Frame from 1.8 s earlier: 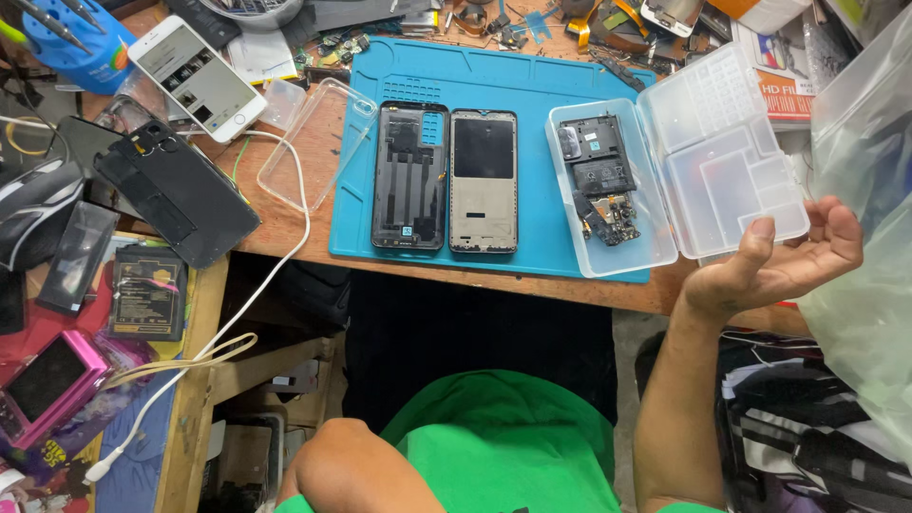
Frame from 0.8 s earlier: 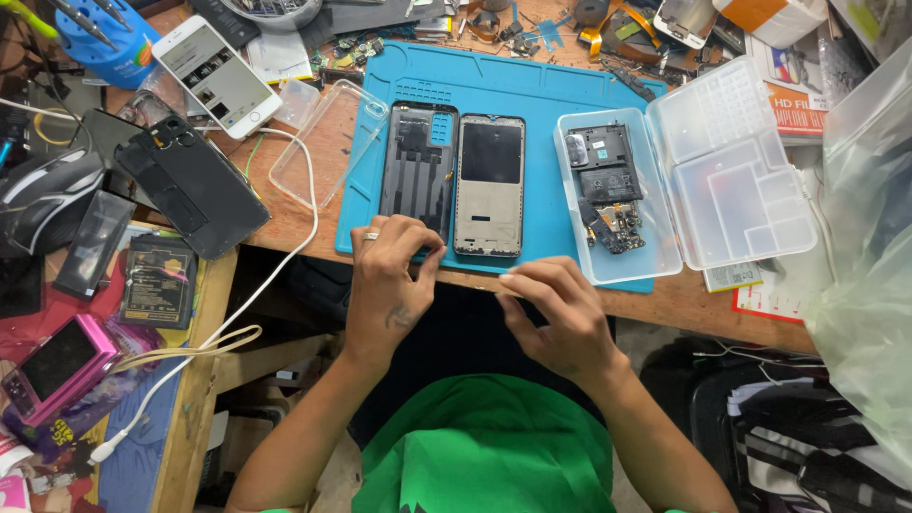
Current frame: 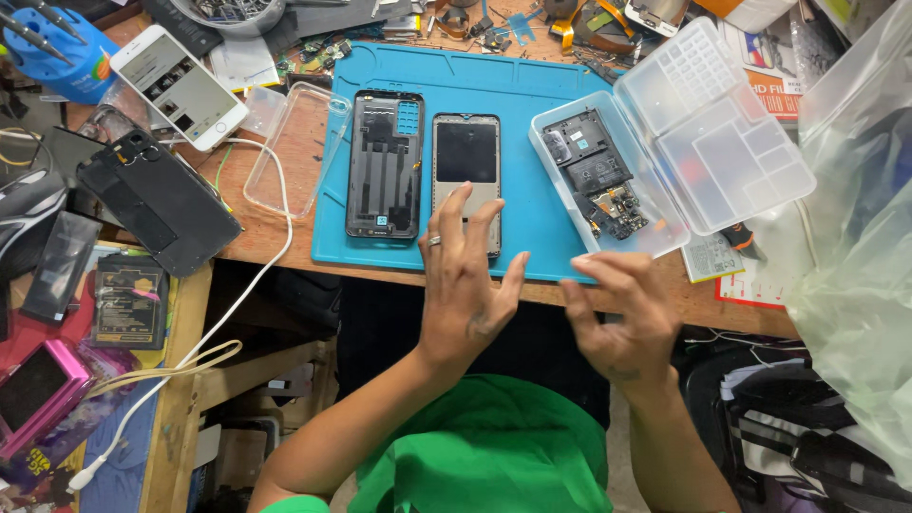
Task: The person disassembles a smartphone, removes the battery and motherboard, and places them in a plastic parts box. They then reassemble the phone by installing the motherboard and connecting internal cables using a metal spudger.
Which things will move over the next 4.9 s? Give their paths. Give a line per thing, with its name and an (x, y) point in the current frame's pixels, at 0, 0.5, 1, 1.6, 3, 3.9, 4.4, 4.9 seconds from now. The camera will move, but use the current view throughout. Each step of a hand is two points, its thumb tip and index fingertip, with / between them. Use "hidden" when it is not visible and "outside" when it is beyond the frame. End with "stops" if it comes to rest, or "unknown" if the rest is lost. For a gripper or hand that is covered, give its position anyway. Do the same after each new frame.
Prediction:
clear plastic parts box: (663, 151) (659, 145) (712, 136) (770, 133) (666, 161) (656, 154) stops
phone display frame: (466, 180) (466, 180) (466, 180) (466, 180) (479, 181) (468, 160) (468, 164) (481, 177)
left hand: (520, 260)/(496, 204) (523, 251)/(504, 203) (593, 231)/(578, 177) (668, 233)/(663, 165) (486, 230)/(465, 180) (455, 215)/(452, 181) (466, 220)/(454, 184) (496, 236)/(466, 191)
right hand: (566, 279)/(583, 259) (604, 268)/(616, 253) (707, 254)/(704, 232) (751, 257)/(752, 243) (606, 277)/(599, 250) (600, 237)/(606, 200) (628, 218)/(634, 189) (616, 228)/(621, 194)

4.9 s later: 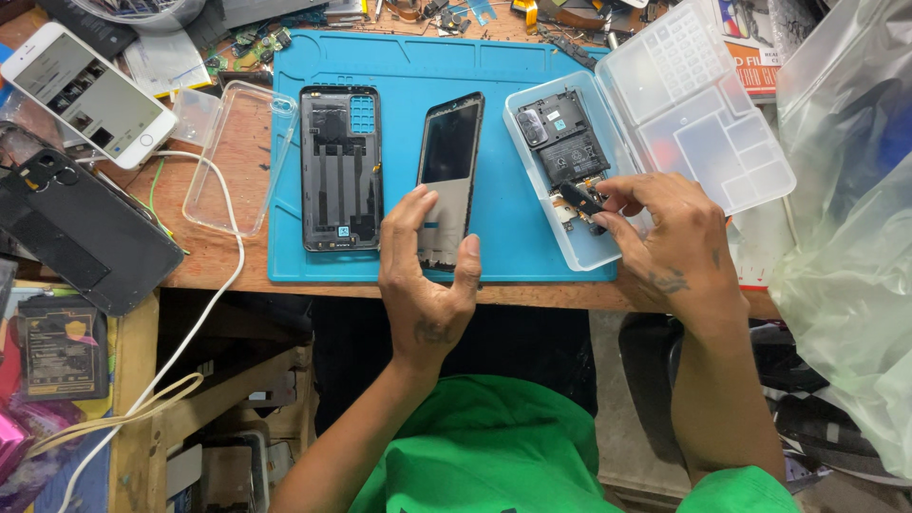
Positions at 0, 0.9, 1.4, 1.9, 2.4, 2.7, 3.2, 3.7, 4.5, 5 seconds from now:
clear plastic parts box: (638, 140) (638, 140) (661, 115) (651, 112) (656, 114) (663, 111) (706, 114) (709, 120) (710, 108) (700, 126)
phone display frame: (447, 180) (428, 158) (440, 191) (440, 206) (443, 196) stops
narrow black speaker module: (581, 201) (500, 218) (536, 203) stops
black motherboard cover with camera lens: (551, 118) (551, 118) (551, 118) (551, 118) (551, 118) (551, 118) (551, 118) (608, 114) (454, 73) (431, 87)
left hand: (471, 244)/(433, 198) (420, 207)/(406, 172) (426, 242)/(400, 190) (439, 266)/(405, 211) (515, 255)/(514, 212) (572, 209)/(576, 166) (616, 210)/(622, 185) (612, 225)/(624, 188) (627, 245)/(633, 178) (505, 261)/(502, 231)
right hand: (599, 221)/(602, 184) (516, 246)/(508, 228) (544, 236)/(545, 214) (611, 197)/(623, 175) (580, 218)/(594, 209) (585, 226)/(597, 211) (649, 139)/(667, 112) (622, 126)/(645, 85) (487, 67)/(492, 63) (465, 78)/(457, 43)

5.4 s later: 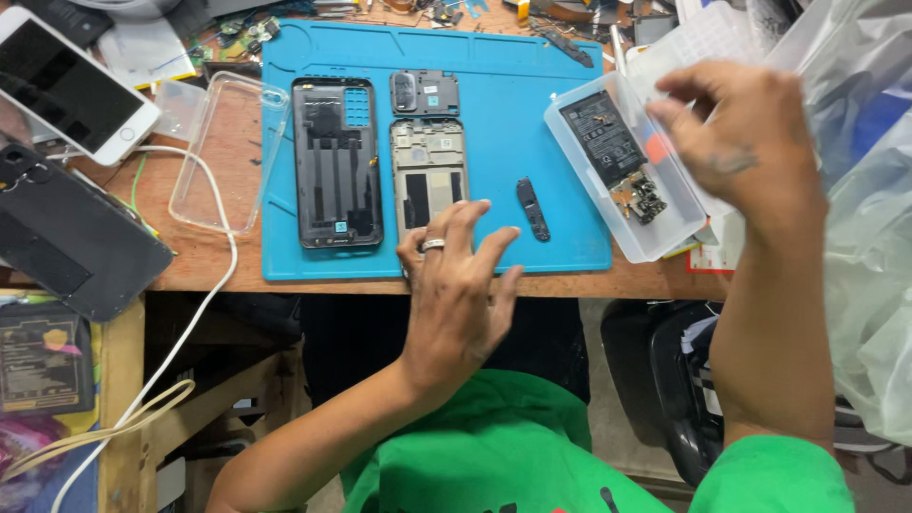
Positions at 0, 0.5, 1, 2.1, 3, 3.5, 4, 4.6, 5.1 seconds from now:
tiny silver flex component: (600, 120) (604, 133) (562, 121) (477, 115) stops
black phone battery: (603, 138) (603, 138) (603, 138) (608, 144) (605, 103) (570, 127) (435, 151) (208, 155) (194, 165)
left hand: (516, 275)/(514, 235) (619, 288)/(635, 229) (609, 301)/(632, 239) (598, 303)/(631, 235) (613, 302)/(653, 244) (559, 223)/(530, 181) (434, 170)/(398, 123) (177, 158)/(162, 131) (202, 179)/(162, 156)
right hand: (644, 107)/(654, 85) (610, 135)/(605, 119) (566, 118)/(571, 112) (595, 184)/(632, 126) (618, 115)/(635, 71) (590, 147)/(609, 91) (561, 211)/(593, 164) (600, 212)/(610, 196) (599, 211)/(610, 196)

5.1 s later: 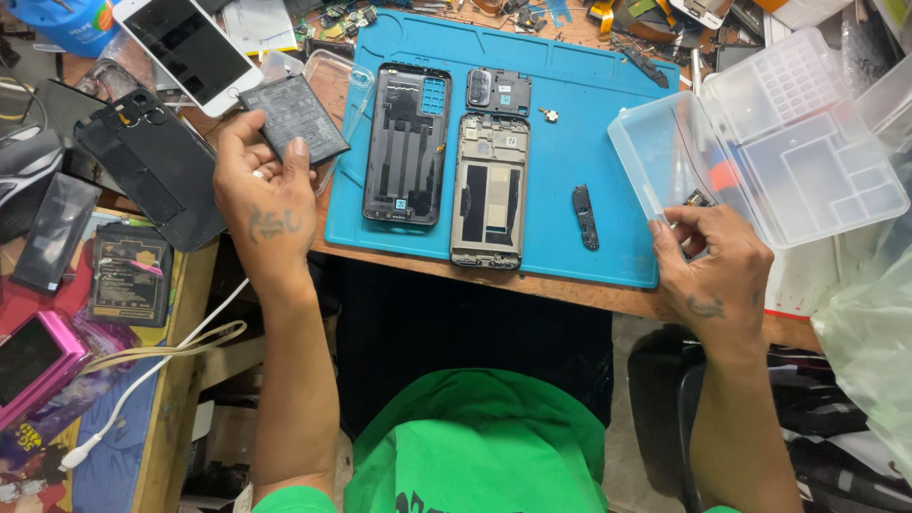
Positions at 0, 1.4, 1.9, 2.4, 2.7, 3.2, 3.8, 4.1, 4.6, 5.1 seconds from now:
black phone battery: (295, 123) (321, 121) stops
small charging board with antenna wire: hidden (709, 234) (709, 234) (700, 231) (704, 230) (721, 224) (563, 249) (575, 253) (573, 257) (562, 255)
left hand: (297, 138)/(267, 112) (387, 172)/(369, 135) (402, 182)/(385, 146) (394, 184)/(379, 151) (393, 186)/(377, 153) (386, 189)/(370, 156) (513, 269)/(513, 236) (555, 271)/(563, 245) (566, 265)/(582, 237) (562, 263)/(571, 237)
right hand: (654, 225)/(668, 212) (676, 256)/(717, 223) (700, 243)/(720, 233) (727, 234)/(742, 230) (709, 249)/(734, 225) (734, 233)/(750, 227) (572, 258)/(585, 260) (582, 269)/(596, 263) (704, 242)/(705, 197) (689, 235)/(700, 226)

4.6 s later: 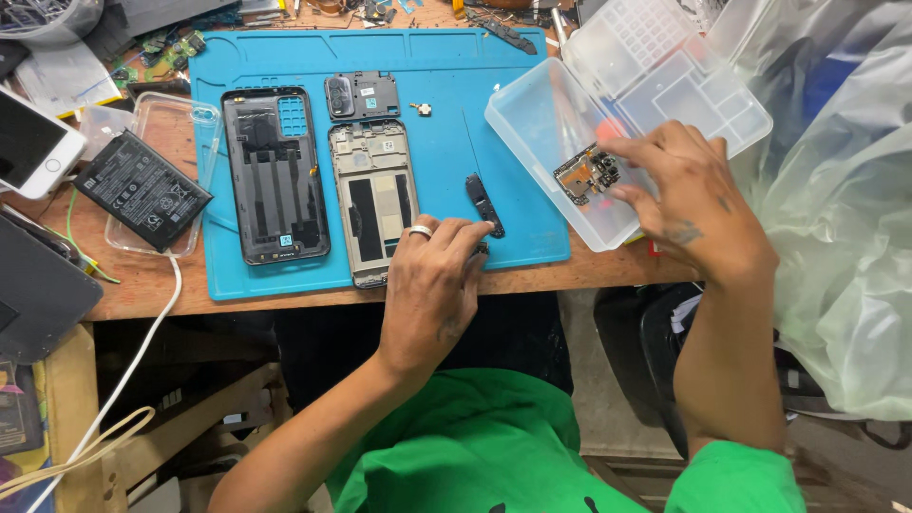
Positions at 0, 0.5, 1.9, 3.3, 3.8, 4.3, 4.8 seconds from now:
clear plastic parts box: (616, 114) (616, 114) (616, 114) (616, 114) (616, 114) (630, 109) (668, 84)
small charging board with antenna wire: (482, 249) (471, 250) stops
phone motherboard: (586, 172) (586, 172) (586, 172) (611, 110) (514, 184) (487, 190) (534, 185)
left hand: (480, 258)/(487, 226) (476, 256)/(476, 229) (461, 249)/(463, 244) (502, 224)/(490, 193) (520, 213)/(489, 152) (499, 215)/(484, 165) (537, 208)/(529, 154)
right hand: (614, 195)/(604, 149) (599, 191)/(608, 179) (482, 205)/(504, 195) (617, 108)/(642, 65) (555, 203)/(576, 154) (583, 217)/(605, 211) (602, 217)/(619, 216)

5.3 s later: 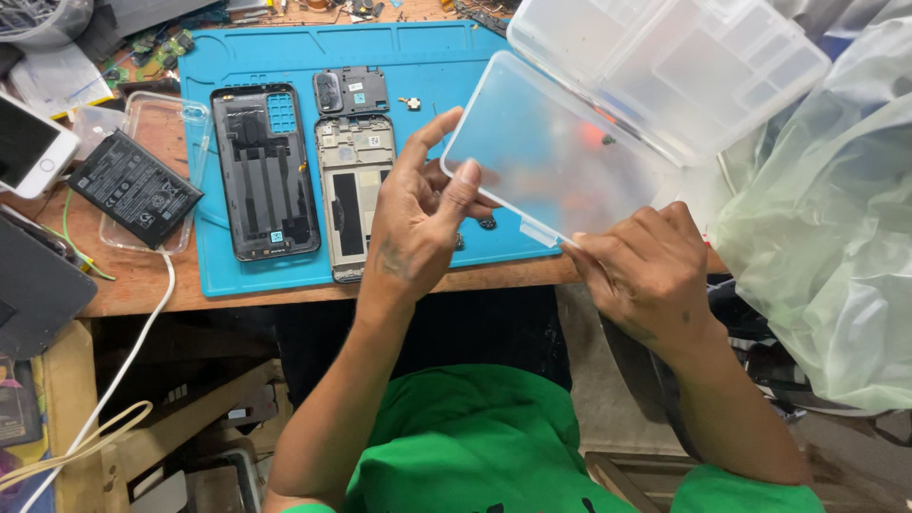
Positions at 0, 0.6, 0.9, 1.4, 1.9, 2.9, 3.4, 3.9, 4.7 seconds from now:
clear plastic parts box: (613, 114) (558, 134) (551, 146) (469, 122) (293, 104) (301, 120) (290, 119) (292, 118) (360, 137)
tiny camera module: (608, 140) hidden hidden hidden hidden (481, 147) (488, 145) (496, 142) hidden
left hand: (468, 163)/(456, 114) (451, 187)/(437, 136) (441, 202)/(427, 145) (359, 198)/(343, 141) (207, 212)/(176, 153) (219, 222)/(189, 166) (202, 226)/(171, 166) (206, 227)/(177, 170) (297, 251)/(258, 192)
right hand: (568, 250)/(579, 243) (598, 185)/(566, 168) (591, 179)/(564, 182) (550, 163)/(546, 158) (507, 148)/(509, 145) (490, 146)/(484, 136) (496, 133)/(502, 129) (518, 114)/(514, 114) (485, 156)/(470, 139)

